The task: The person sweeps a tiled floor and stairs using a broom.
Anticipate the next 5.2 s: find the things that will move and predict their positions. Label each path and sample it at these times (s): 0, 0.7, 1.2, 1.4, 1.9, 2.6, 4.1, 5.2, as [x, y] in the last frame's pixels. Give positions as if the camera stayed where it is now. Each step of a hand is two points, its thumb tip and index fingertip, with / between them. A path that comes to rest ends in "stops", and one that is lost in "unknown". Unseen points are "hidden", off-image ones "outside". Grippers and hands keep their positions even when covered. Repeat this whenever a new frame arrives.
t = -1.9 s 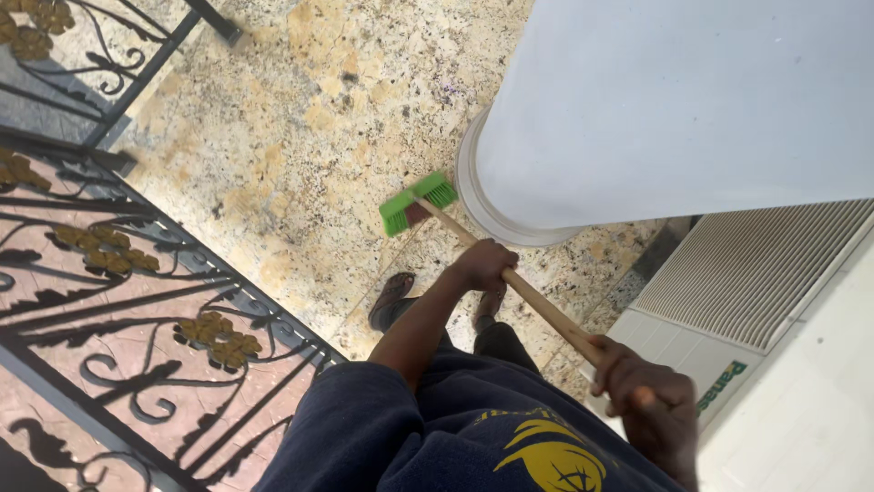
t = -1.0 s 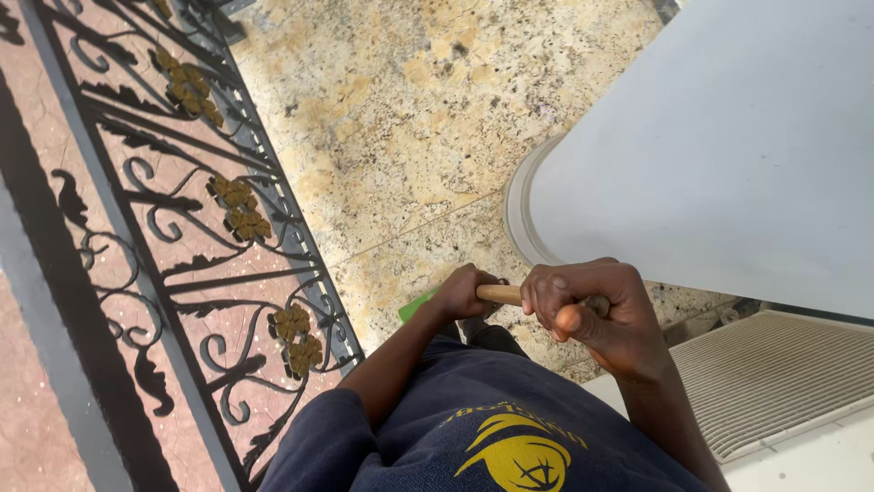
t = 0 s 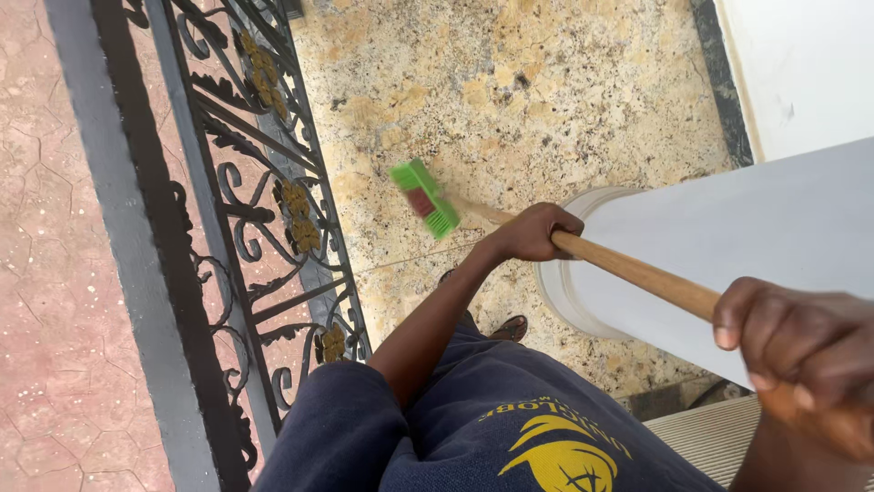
green broom with wooden handle: [571, 243] [510, 200] [535, 195] [480, 218] [506, 120] [566, 158] outside outside
left hand: [568, 254]/[554, 244] [531, 198]/[523, 201] [538, 215]/[540, 211] [487, 235]/[485, 233] [509, 141]/[510, 140] [580, 187]/[562, 190] [588, 21]/[585, 21] outside
right hand: [872, 384]/[800, 385] [564, 175]/[555, 214] [714, 172]/[665, 214] [580, 126]/[569, 169] [550, 72]/[558, 110] [701, 17]/[675, 71] outside outside

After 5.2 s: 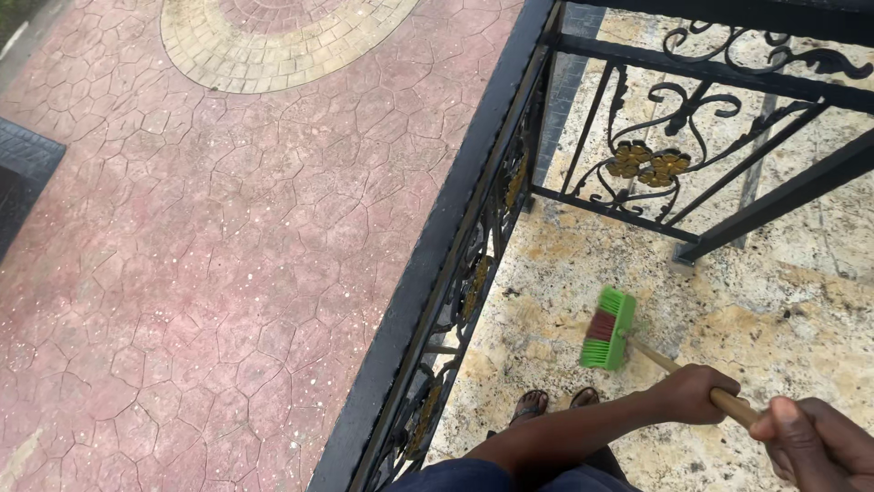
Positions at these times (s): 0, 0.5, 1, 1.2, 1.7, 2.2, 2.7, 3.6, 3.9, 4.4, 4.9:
green broom with wooden handle: [724, 400] [740, 393] [742, 392] [817, 393] [767, 355] [731, 314] [826, 254] outside outside [781, 425] outside
left hand: [727, 415]/[730, 411] [722, 408]/[723, 406] [717, 399]/[719, 398] [796, 407]/[796, 403] [730, 369]/[730, 365] [701, 332]/[705, 329] [792, 299]/[792, 297] [836, 376]/[839, 373] [850, 400]/[847, 393] [730, 442]/[719, 433] outside
right hand: [784, 408]/[770, 430] outside/[866, 422] outside outside outside outside/[867, 310] outside outside outside outside outside

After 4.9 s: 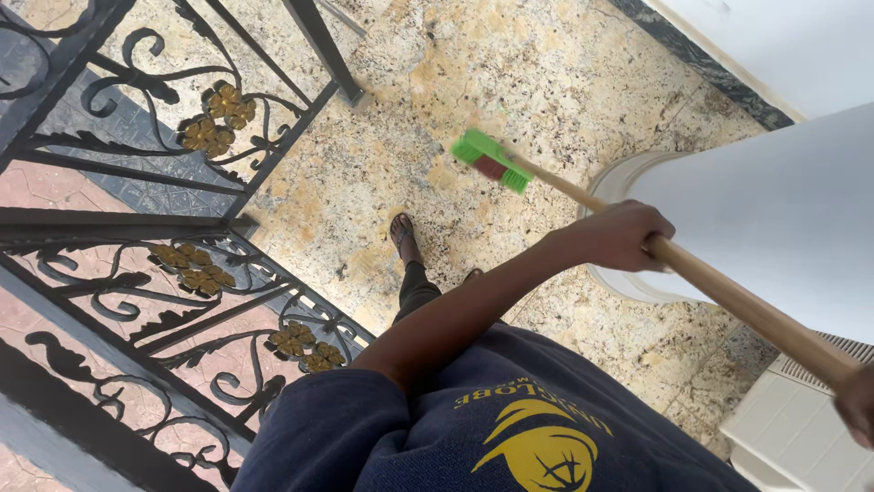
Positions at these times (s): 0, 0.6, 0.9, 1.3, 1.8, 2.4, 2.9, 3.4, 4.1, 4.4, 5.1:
green broom with wooden handle: [666, 250] [551, 245] [547, 228] [726, 369] [649, 318] [706, 310] [698, 193] [683, 151] [678, 77] [698, 56] [803, 15]
left hand: [657, 269]/[645, 259] [543, 238]/[540, 237] [543, 220]/[534, 217] [698, 390]/[694, 362] [614, 308]/[619, 311] [668, 305]/[671, 302] [657, 213]/[664, 213] [644, 176]/[645, 172] [628, 123]/[640, 122] [641, 98]/[646, 99] [711, 78]/[721, 82]
right hand: [750, 305]/[725, 310] [639, 340]/[622, 345] [660, 323]/[637, 330] [833, 401]/[785, 386] [842, 433]/[817, 429] outside outside outside outside/[872, 12] outside outside

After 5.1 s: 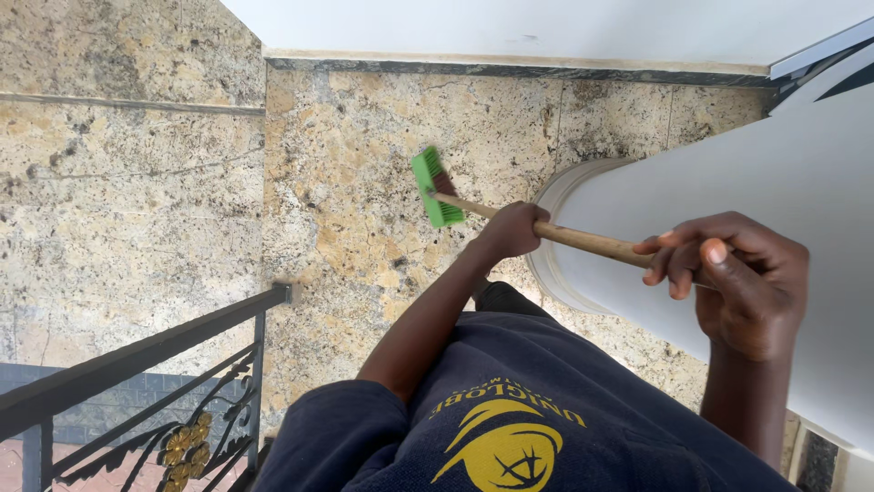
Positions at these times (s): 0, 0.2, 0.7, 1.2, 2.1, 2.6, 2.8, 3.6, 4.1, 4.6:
green broom with wooden handle: [550, 231] [516, 221] [692, 95] outside outside outside outside outside [595, 59] [720, 132]
left hand: [532, 233]/[543, 230] [496, 230]/[500, 228] [666, 130]/[645, 135] [846, 87]/[819, 92] [771, 50]/[748, 52] outside/[861, 82] outside [683, 31]/[666, 43] [574, 88]/[565, 96] [718, 145]/[690, 160]
right hand: [704, 235]/[668, 244] [657, 203]/[628, 214] outside outside outside outside outside outside outside outside

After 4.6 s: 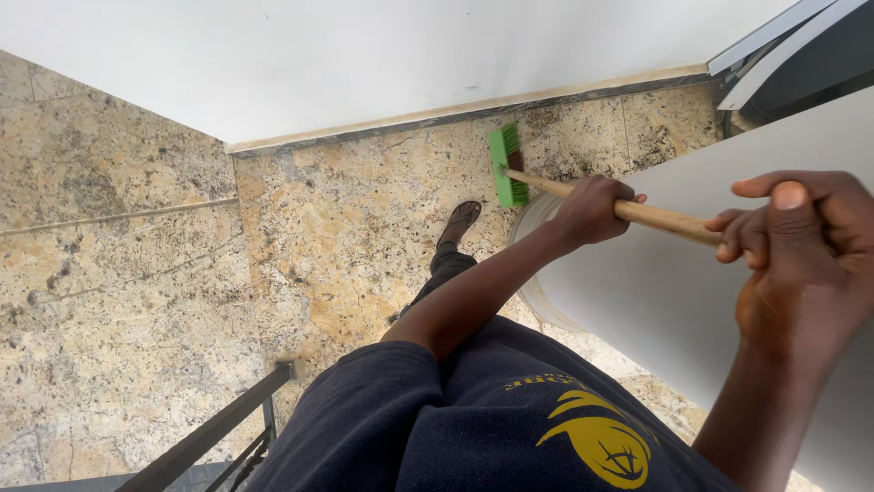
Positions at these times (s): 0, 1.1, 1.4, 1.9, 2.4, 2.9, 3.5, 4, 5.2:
green broom with wooden handle: [631, 210] [607, 201] [539, 142] [374, 101] [306, 83] [288, 18] outside [252, 110] [278, 177]
left hand: [645, 201]/[624, 216] [616, 196]/[605, 209] [555, 158]/[561, 154] [403, 118]/[407, 116] [342, 91]/[348, 102] [319, 51]/[321, 51] [210, 18]/[204, 18] [269, 105]/[270, 111] [292, 165]/[290, 167]
right hand: [793, 187]/[748, 210] [765, 172]/[733, 191] [615, 50]/[601, 80] outside/[371, 10] outside outside outside [196, 3]/[219, 37] [220, 103]/[270, 113]

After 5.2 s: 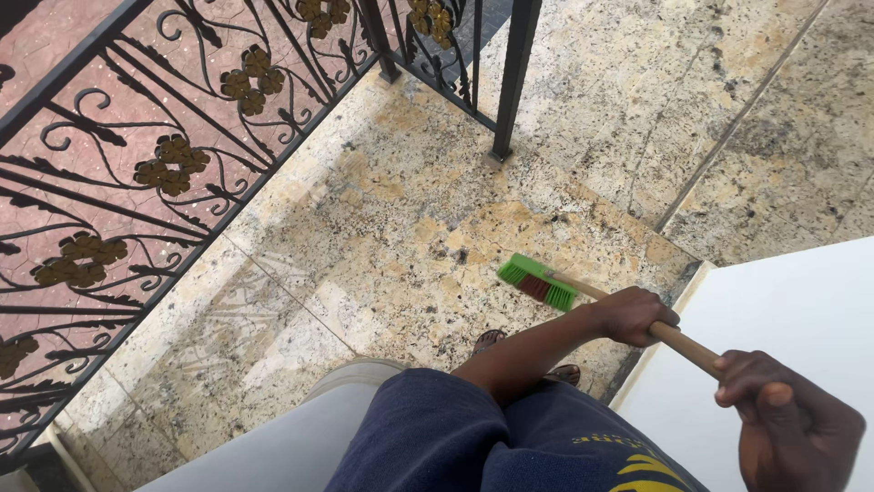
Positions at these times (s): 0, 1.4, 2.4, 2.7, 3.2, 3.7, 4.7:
green broom with wooden handle: [665, 332] [595, 291] [422, 288] [481, 250] [611, 238] [599, 297] [612, 183]
left hand: [659, 335]/[660, 332] [601, 300]/[607, 294] [439, 303]/[431, 295] [494, 261]/[496, 258] [622, 257]/[630, 252] [588, 311]/[593, 307] [581, 215]/[586, 210]
right hand: [778, 393]/[730, 403] [686, 256]/[658, 290] [442, 251]/[448, 276] [516, 190]/[516, 217] [657, 180]/[642, 214] [728, 244]/[710, 272] [739, 121]/[718, 150]

